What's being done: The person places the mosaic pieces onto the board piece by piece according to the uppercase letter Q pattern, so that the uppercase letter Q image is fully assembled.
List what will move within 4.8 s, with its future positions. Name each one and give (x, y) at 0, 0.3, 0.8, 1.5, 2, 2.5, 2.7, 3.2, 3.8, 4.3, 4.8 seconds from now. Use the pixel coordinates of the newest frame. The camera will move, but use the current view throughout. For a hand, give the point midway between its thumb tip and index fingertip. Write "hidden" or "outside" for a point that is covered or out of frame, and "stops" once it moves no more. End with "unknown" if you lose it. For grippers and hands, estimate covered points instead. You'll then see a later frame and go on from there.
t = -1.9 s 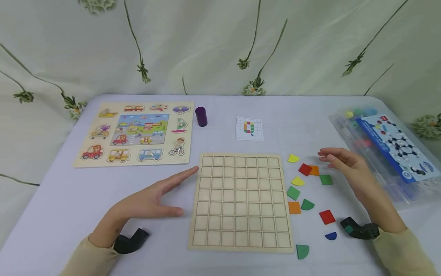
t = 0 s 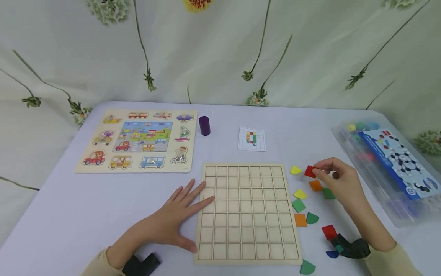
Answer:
red square tile: (311, 172) (274, 164) (249, 179) (245, 181) stops
yellow quarter-circle tile: (296, 170) (296, 170) (296, 170) (296, 170) (296, 170) (296, 170) (296, 170) (295, 169) (292, 173) (300, 165) (280, 160)
right hand: (303, 167) (269, 161) (244, 176) (239, 178) (247, 171) (290, 160) (289, 162) (285, 168) (285, 172) (291, 163) (273, 155)

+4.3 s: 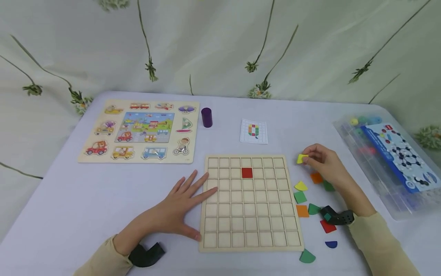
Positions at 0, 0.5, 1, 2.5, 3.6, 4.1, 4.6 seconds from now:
yellow quarter-circle tile: (302, 159) (282, 153) (260, 167) (258, 174) stops
yellow quarter-circle tile: (301, 186) (301, 186) hidden hidden (300, 186) (302, 186) (281, 173)
right hand: (293, 156) (275, 148) (251, 165) (249, 168) (292, 185) (293, 187) (271, 171)

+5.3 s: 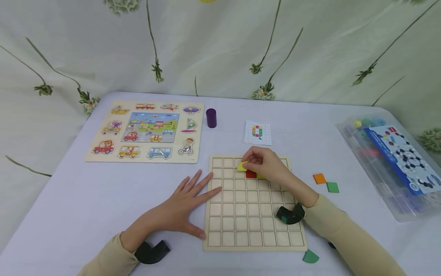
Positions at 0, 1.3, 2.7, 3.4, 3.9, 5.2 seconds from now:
green square tile: (333, 187) (333, 187) (334, 187) (288, 171) (265, 180) (263, 183)
right hand: (234, 164) (254, 156) (325, 186) (283, 169) (259, 176) (303, 186)

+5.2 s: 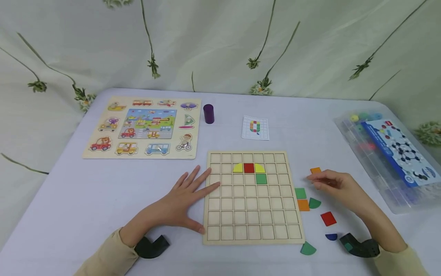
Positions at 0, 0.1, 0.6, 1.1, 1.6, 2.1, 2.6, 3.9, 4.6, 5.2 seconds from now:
green square tile: (300, 193) (300, 193) (300, 193) (303, 193) (268, 182) (263, 191) stops
orange square tile: (316, 171) (316, 171) (316, 171) (316, 171) (316, 171) (316, 171) (316, 171) (318, 173) (275, 154) (239, 175)
right hand: (300, 181) (297, 185) (291, 192) (294, 189) (263, 180) (258, 189) (263, 182) (309, 172) (270, 152) (234, 172)

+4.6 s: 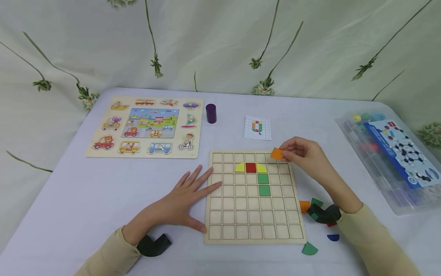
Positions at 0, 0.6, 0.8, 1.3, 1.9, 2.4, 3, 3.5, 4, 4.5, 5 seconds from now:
orange square tile: (277, 154) (241, 174) (240, 177) stops
orange square tile: (305, 206) (305, 206) (305, 206) (305, 206) (305, 206) (305, 206) (305, 206) (307, 203) (308, 193) (267, 167) (242, 185)
right hand: (272, 152) (236, 171) (235, 175) (234, 175) (268, 165) (304, 188) (294, 202) (295, 203) (299, 189) (264, 167) (237, 181)

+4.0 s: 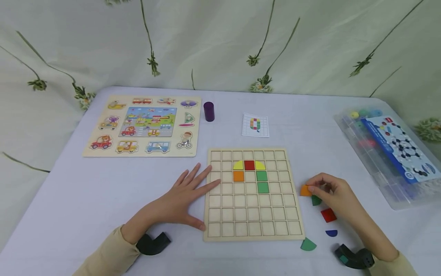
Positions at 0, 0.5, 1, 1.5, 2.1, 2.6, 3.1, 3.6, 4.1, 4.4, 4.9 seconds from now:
orange square tile: (306, 190) (265, 165) (241, 183) (239, 188) stops
green quarter-circle tile: (316, 200) (316, 200) (316, 200) (316, 200) (316, 200) (316, 200) (316, 200) (317, 199) (318, 199) (315, 188) (292, 174)
right hand: (297, 186) (262, 164) (236, 179) (234, 185) (258, 174) (308, 181) (306, 195) (305, 200) (310, 197) (308, 185) (287, 172)

